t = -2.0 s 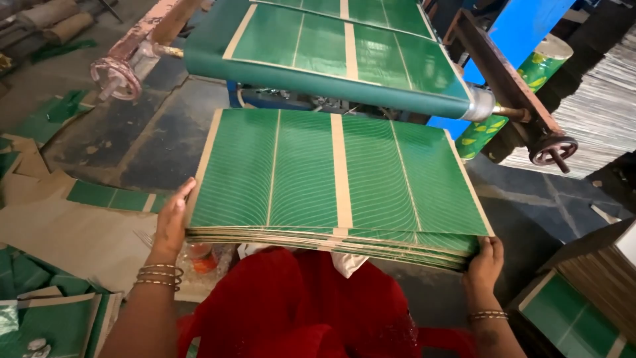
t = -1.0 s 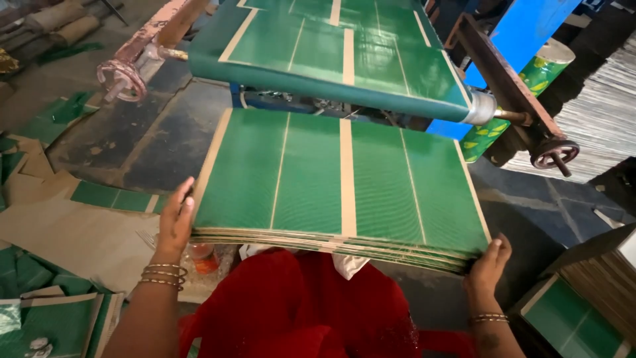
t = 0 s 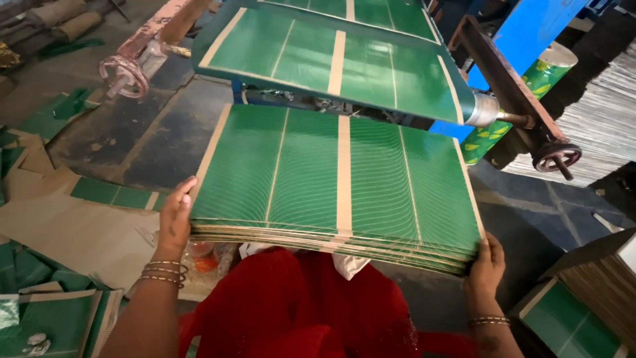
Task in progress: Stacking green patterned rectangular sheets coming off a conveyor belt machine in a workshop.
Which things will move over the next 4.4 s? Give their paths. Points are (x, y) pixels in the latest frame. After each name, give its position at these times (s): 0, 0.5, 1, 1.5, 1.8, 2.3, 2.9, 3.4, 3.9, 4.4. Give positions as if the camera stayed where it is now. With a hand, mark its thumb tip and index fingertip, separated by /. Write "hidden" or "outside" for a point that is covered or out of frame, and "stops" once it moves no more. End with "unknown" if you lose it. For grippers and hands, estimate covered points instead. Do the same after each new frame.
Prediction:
thick stack of green sheets: (342, 185) (341, 202) (334, 180) (337, 191) (338, 212) (340, 181) (338, 213) (340, 179) (342, 206) (341, 179)
left hand: (188, 195)/(192, 179) (192, 192)/(187, 173) (199, 194)/(187, 175) (197, 192)/(184, 179) (196, 192)/(180, 173) (204, 196)/(197, 179) (196, 191)/(159, 167) (191, 191)/(181, 176) (194, 191)/(172, 171) (199, 194)/(194, 181)

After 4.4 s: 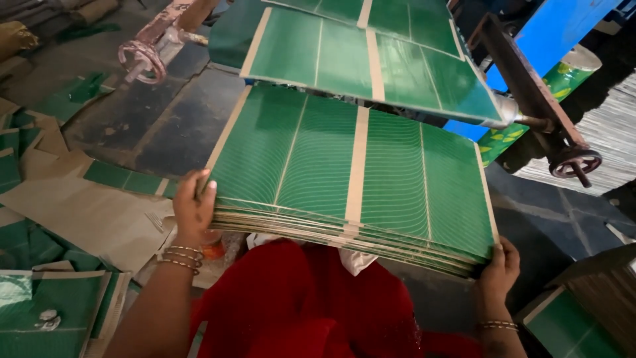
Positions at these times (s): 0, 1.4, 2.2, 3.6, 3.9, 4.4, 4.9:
thick stack of green sheets: (355, 177) (353, 205) (355, 184) (355, 176) (358, 176) stops
left hand: (213, 184)/(208, 171) (206, 186)/(191, 161) (206, 183)/(199, 165) (193, 178)/(159, 158) (207, 181)/(200, 164) (212, 182)/(202, 166) (209, 184)/(193, 159)
right hand: (499, 245)/(497, 238) (498, 244)/(498, 238) (497, 245)/(498, 238) (501, 244)/(500, 236) (500, 243)/(501, 237) (500, 243)/(500, 236) (517, 247)/(525, 235)

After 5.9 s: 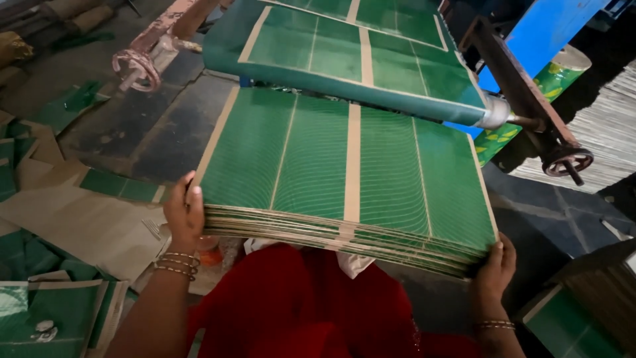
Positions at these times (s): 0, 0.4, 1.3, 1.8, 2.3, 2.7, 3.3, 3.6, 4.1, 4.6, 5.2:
thick stack of green sheets: (352, 177) (352, 182) (354, 185) (348, 177) (353, 174) (353, 189) (355, 176) (372, 196) (449, 271) (511, 273) hidden
thin stack of green sheets: hidden hidden hidden hidden hidden hidden hidden hidden (380, 167) (384, 202) (353, 206)
left hand: (194, 187)/(187, 171) (200, 187)/(194, 173) (202, 188)/(197, 172) (196, 188)/(161, 165) (203, 189)/(194, 174) (203, 188)/(191, 171) (195, 185)/(194, 170) (217, 187)/(218, 173) (223, 182)/(180, 171) (236, 190)/(245, 187) (227, 204)/(220, 207)
right hand: (499, 243)/(496, 234) (499, 244)/(496, 236) (500, 245)/(502, 237) (502, 245)/(503, 235) (436, 246)/(451, 232) (350, 306)/(349, 285) (383, 262)/(406, 228) (380, 266)/(404, 235) (366, 310)/(382, 272) (372, 328)/(390, 286) (392, 270)/(409, 228)

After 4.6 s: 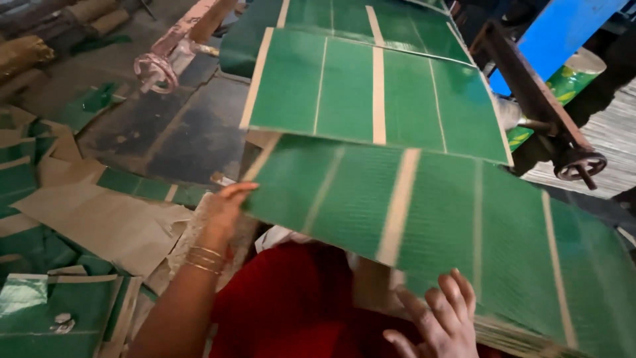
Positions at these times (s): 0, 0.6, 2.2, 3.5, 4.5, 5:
thin stack of green sheets: (396, 207) (364, 210) (357, 230) (357, 199) (350, 194) (359, 195)
left hand: (249, 191)/(258, 188) (238, 204)/(232, 207) (230, 203)/(227, 203) (223, 195)/(215, 194) (211, 191)/(214, 191) (213, 189)/(222, 188)
right hand: (382, 333)/(402, 291) (402, 275)/(420, 234) (495, 259)/(492, 259) (493, 260)/(481, 266) (492, 254)/(488, 253) (521, 257)/(500, 257)

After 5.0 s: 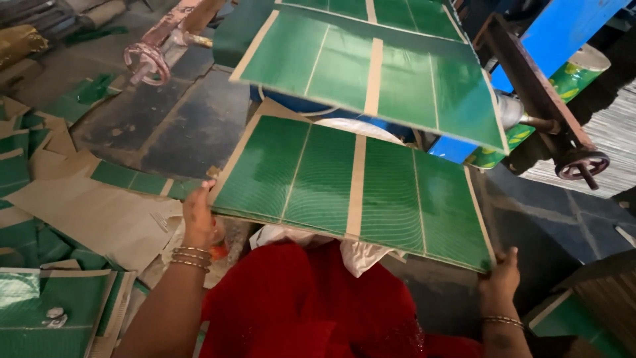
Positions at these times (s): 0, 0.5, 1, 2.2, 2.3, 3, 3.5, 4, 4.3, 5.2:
thin stack of green sheets: (355, 189) (352, 219) (353, 188) (350, 205) (349, 214) (350, 194) (345, 188) (348, 198) (346, 219) (354, 186)
left hand: (206, 184)/(215, 183) (208, 185)/(208, 181) (217, 183)/(220, 181) (212, 190)/(207, 188) (210, 187)/(197, 182) (215, 191)/(214, 182) (208, 189)/(203, 182) (214, 191)/(211, 182) (209, 186)/(196, 180) (218, 192)/(214, 180)
right hand: (516, 251)/(496, 250) (512, 248)/(494, 247) (493, 247)/(489, 244) (491, 243)/(490, 242) (490, 243)/(490, 241) (488, 246)/(484, 241) (484, 245)/(487, 238) (484, 245)/(482, 239) (486, 243)/(486, 241) (521, 247)/(493, 244)

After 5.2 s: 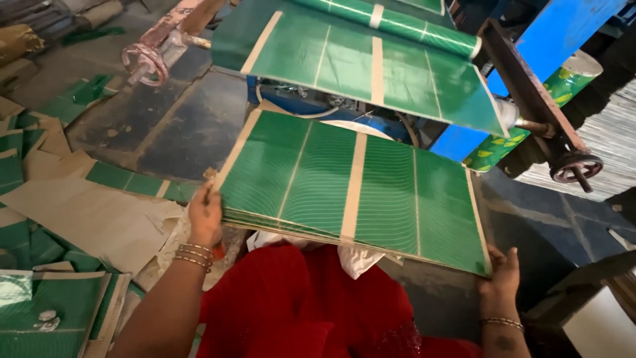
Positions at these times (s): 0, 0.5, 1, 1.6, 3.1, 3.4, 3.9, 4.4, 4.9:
thin stack of green sheets: (353, 189) (350, 215) (356, 191) (356, 209) (356, 212) (351, 229) (338, 194) (341, 208) (353, 189)
curled green sheet: (377, 17) (377, 17) (377, 17) (431, 57) (364, 185) (361, 214) hidden hidden hidden
green patterned sheet: hidden hidden hidden hidden (384, 87) (384, 87) (345, 196) (329, 234) hidden
left hand: (218, 194)/(214, 182) (215, 184)/(209, 176) (232, 170)/(214, 159) (310, 128)/(319, 124) (370, 234)/(372, 203) (348, 254)/(356, 217) (210, 193)/(197, 189) (188, 194)/(182, 194) (223, 192)/(209, 188)
right hand: (516, 251)/(489, 248) (492, 246)/(489, 246) (487, 251)/(486, 247) (491, 251)/(487, 248) (501, 244)/(501, 247) (462, 240)/(475, 233) (485, 236)/(478, 234) (389, 282)/(366, 251) (417, 245)/(428, 227)

